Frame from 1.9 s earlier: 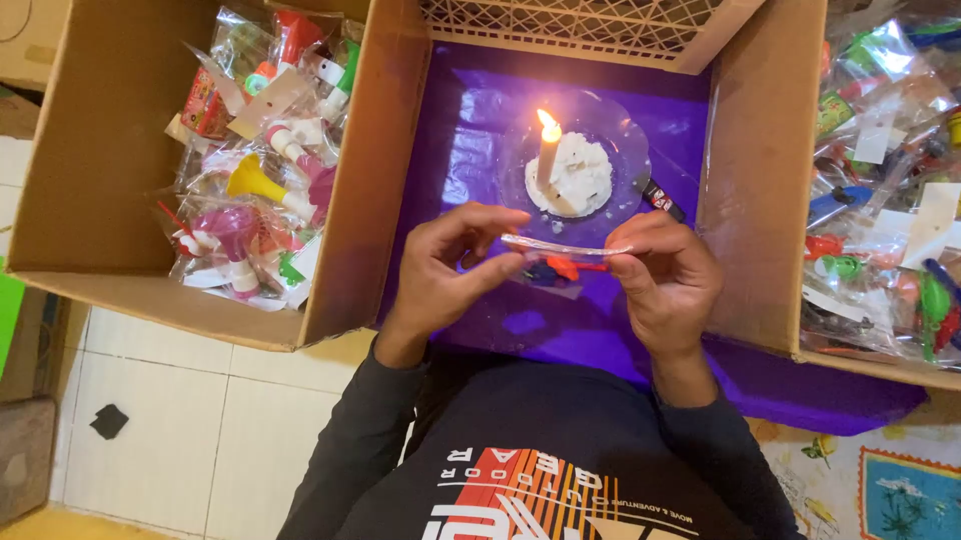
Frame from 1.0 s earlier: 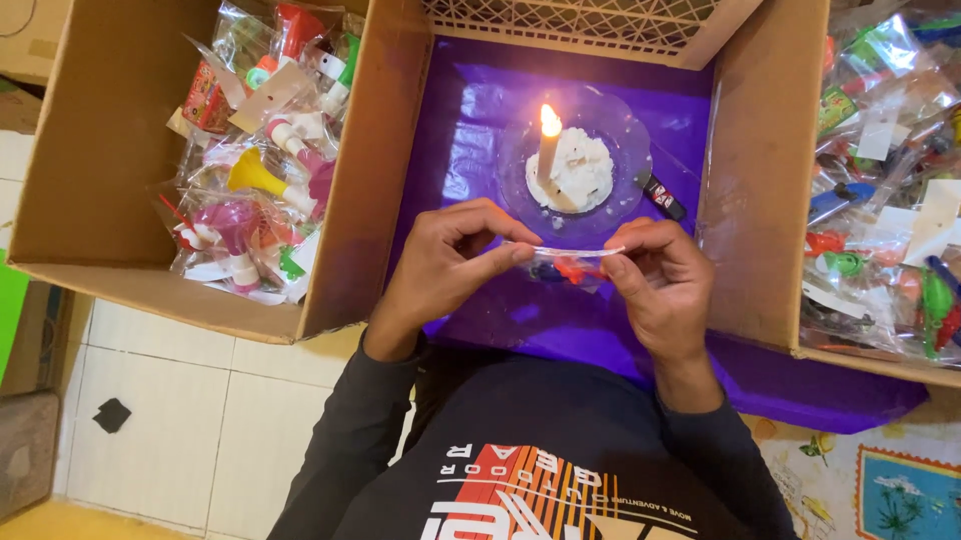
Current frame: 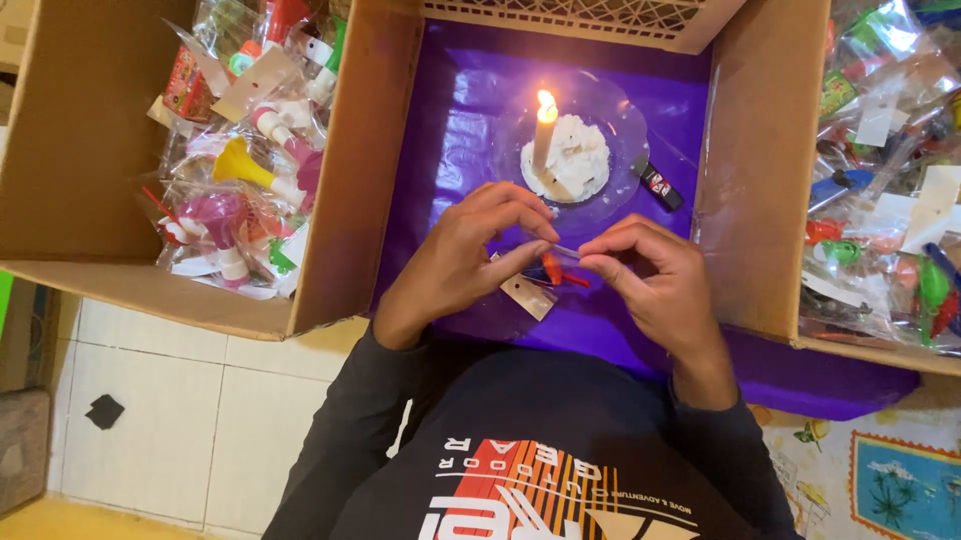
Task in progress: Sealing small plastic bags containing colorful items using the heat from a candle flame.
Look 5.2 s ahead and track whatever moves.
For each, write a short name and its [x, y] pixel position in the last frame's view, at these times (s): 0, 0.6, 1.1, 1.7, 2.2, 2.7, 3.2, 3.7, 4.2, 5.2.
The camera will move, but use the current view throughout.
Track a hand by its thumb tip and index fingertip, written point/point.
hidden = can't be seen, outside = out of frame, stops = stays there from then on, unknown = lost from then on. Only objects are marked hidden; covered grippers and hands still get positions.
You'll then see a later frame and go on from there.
clear bag with orange and blue toys: [547, 273] [538, 299] [538, 294] [539, 294] [550, 290] [536, 289] [529, 276] [514, 264] [536, 259] [511, 231]
left hand: [549, 246]/[555, 240] [543, 254]/[551, 244] [538, 243]/[545, 237] [536, 259]/[538, 236] [556, 264]/[554, 242] [536, 255]/[531, 253] [507, 250]/[499, 245] [515, 284]/[507, 243] [505, 305]/[507, 260] [398, 317]/[287, 217]
right hand: [579, 255]/[585, 248] [578, 246]/[575, 243] [575, 236]/[572, 242] [585, 251]/[582, 249] [565, 243]/[566, 244] [542, 246]/[546, 247] [513, 265]/[517, 232] [517, 249]/[519, 247] [533, 237]/[536, 235] [496, 277]/[496, 231]

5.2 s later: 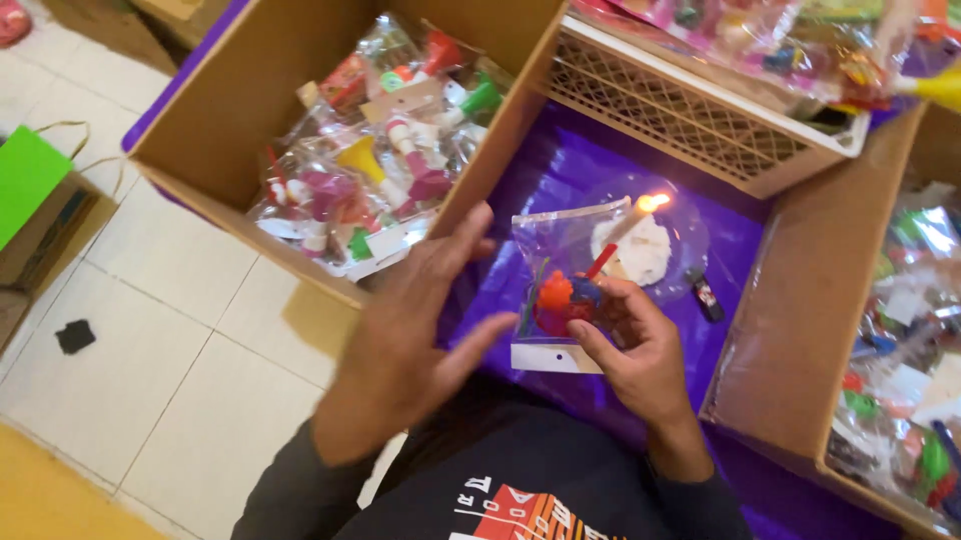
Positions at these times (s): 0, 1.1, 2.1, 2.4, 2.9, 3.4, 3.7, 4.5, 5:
clear bag with orange and blue toys: [562, 294] [379, 146] stops
clear bag with green packet: [879, 267] [879, 267] [879, 267] [879, 267] [939, 255] outside [925, 358] [619, 403] [610, 397]
left hand: [516, 324]/[481, 213] [432, 290]/[396, 275] [887, 501]/outside [910, 525]/[917, 474] [897, 490]/[898, 474] [887, 488]/[956, 489] [856, 456]/[828, 437] [641, 379]/[640, 343] [624, 337]/[629, 327]
right hand: [572, 324]/[582, 286] [408, 217]/[391, 180] outside outside outside outside outside [665, 352]/[677, 327] [656, 343]/[667, 331]

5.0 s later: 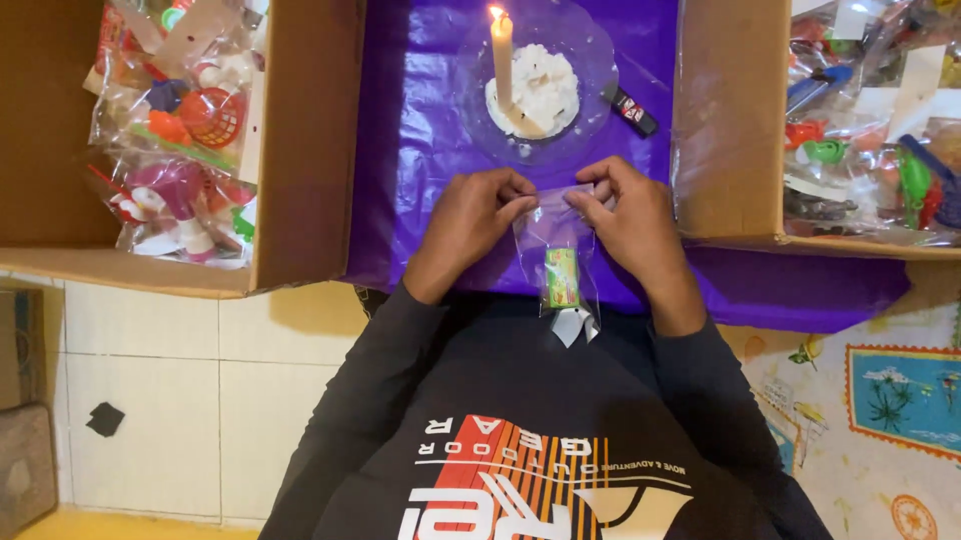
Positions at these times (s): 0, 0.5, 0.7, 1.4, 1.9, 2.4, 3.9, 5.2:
left hand: [534, 206]/[536, 193] [537, 196]/[535, 193] [539, 199]/[538, 192] [534, 198]/[541, 187] [521, 199]/[534, 203] [526, 204]/[527, 205] [510, 231]/[529, 206] [510, 232]/[528, 197]
right hand: [574, 196]/[580, 179] [574, 196]/[580, 171] [574, 196]/[584, 181] [575, 190]/[569, 182] [587, 199]/[568, 195] [581, 201]/[574, 208] [582, 200]/[550, 195] [607, 208]/[566, 201]

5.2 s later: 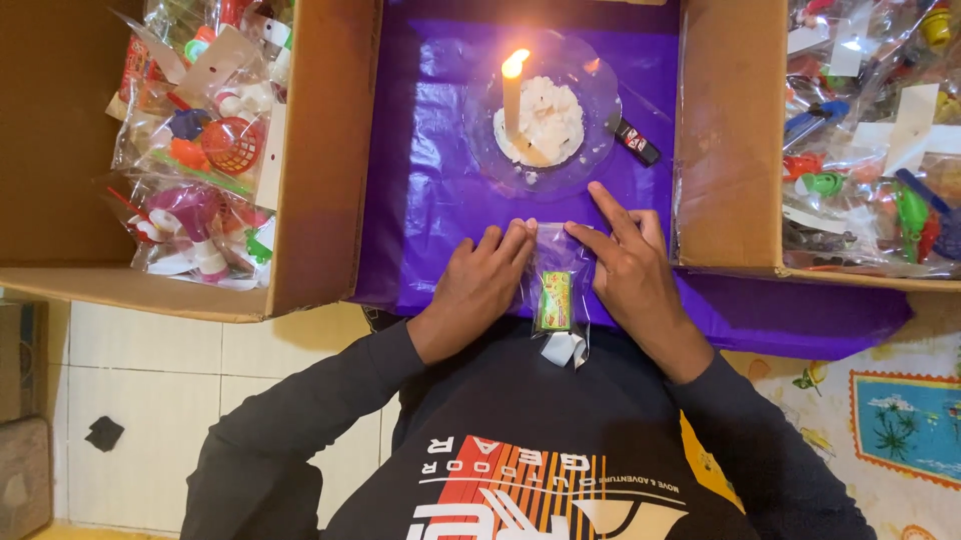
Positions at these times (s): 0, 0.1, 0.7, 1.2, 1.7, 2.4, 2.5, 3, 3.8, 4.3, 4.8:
left hand: [514, 260]/[532, 226] [513, 261]/[531, 227] [507, 263]/[555, 227] [515, 261]/[531, 240] [535, 231]/[528, 226] [534, 234]/[525, 234] [534, 236]/[521, 239] [531, 242]/[527, 244] [520, 256]/[524, 252] [517, 263]/[526, 253] [519, 263]/[529, 252]
right hand: [609, 237]/[569, 231] [613, 237]/[573, 230] [594, 246]/[585, 229] [586, 233]/[591, 229] [578, 234]/[575, 227] [583, 245]/[577, 242] [583, 248]/[575, 245] [585, 255]/[576, 253] [581, 258]/[550, 246] [586, 247]/[552, 249] [606, 252]/[578, 253]

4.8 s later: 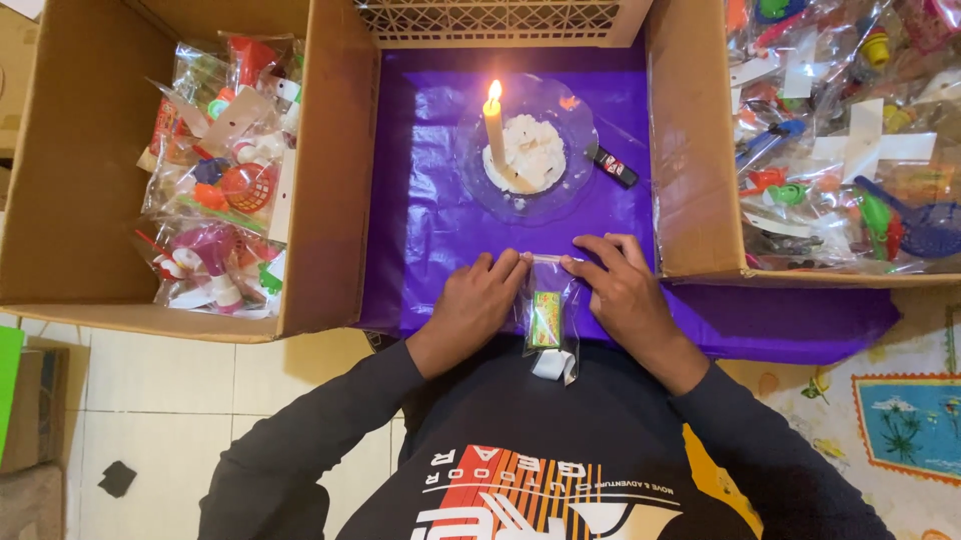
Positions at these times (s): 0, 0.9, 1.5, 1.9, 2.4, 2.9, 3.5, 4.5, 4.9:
left hand: [513, 280]/[521, 269] [499, 290]/[530, 260] [505, 290]/[526, 264] [502, 293]/[529, 257] [514, 286]/[553, 260] [513, 288]/[541, 261] [489, 292]/[520, 259] [499, 288]/[518, 265] [499, 285]/[519, 268]
right hand: [594, 266]/[568, 268] [591, 258]/[580, 263] [566, 263]/[529, 255] [600, 264]/[559, 256] [616, 277]/[571, 259] [616, 283]/[572, 259] [610, 275]/[570, 257] [602, 265]/[556, 263] [612, 272]/[573, 264]

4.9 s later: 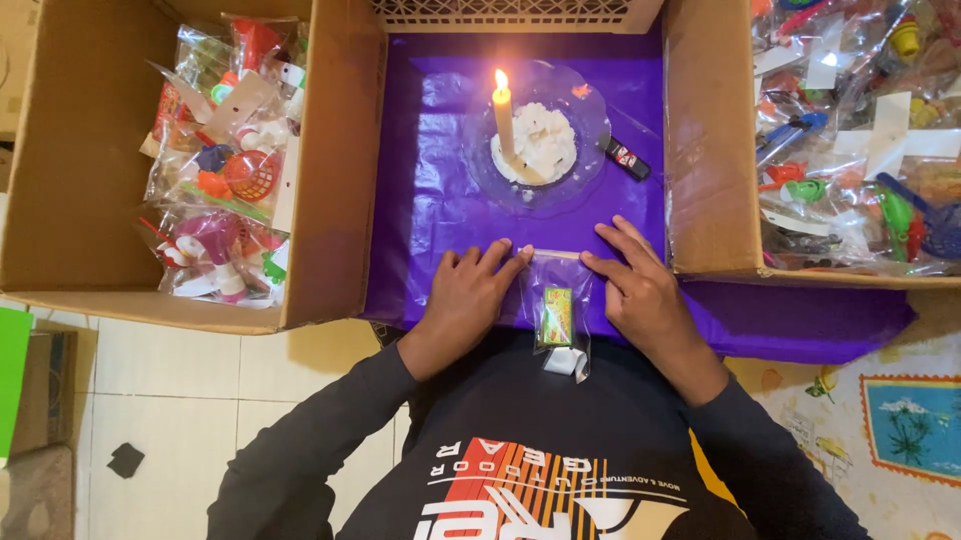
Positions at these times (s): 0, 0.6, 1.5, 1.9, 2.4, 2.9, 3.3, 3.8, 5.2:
clear bag with green packet: [557, 312] [558, 313] [556, 310] [555, 312] [551, 312] [552, 311] [548, 305] [536, 276] [502, 254]
left hand: [504, 278]/[524, 261] [508, 279]/[529, 259] [502, 284]/[520, 260] [513, 267]/[518, 255] [525, 263]/[525, 250] [535, 257]/[532, 248] [528, 251]/[525, 244] [497, 214]/[498, 206] [458, 199]/[459, 189]
right hand: [619, 267]/[579, 258] [595, 265]/[593, 260] [567, 250]/[574, 247] [568, 259]/[574, 252] [562, 252]/[560, 241] [561, 255]/[561, 235] [557, 258]/[560, 247] [554, 218]/[557, 217] [539, 191]/[536, 194]

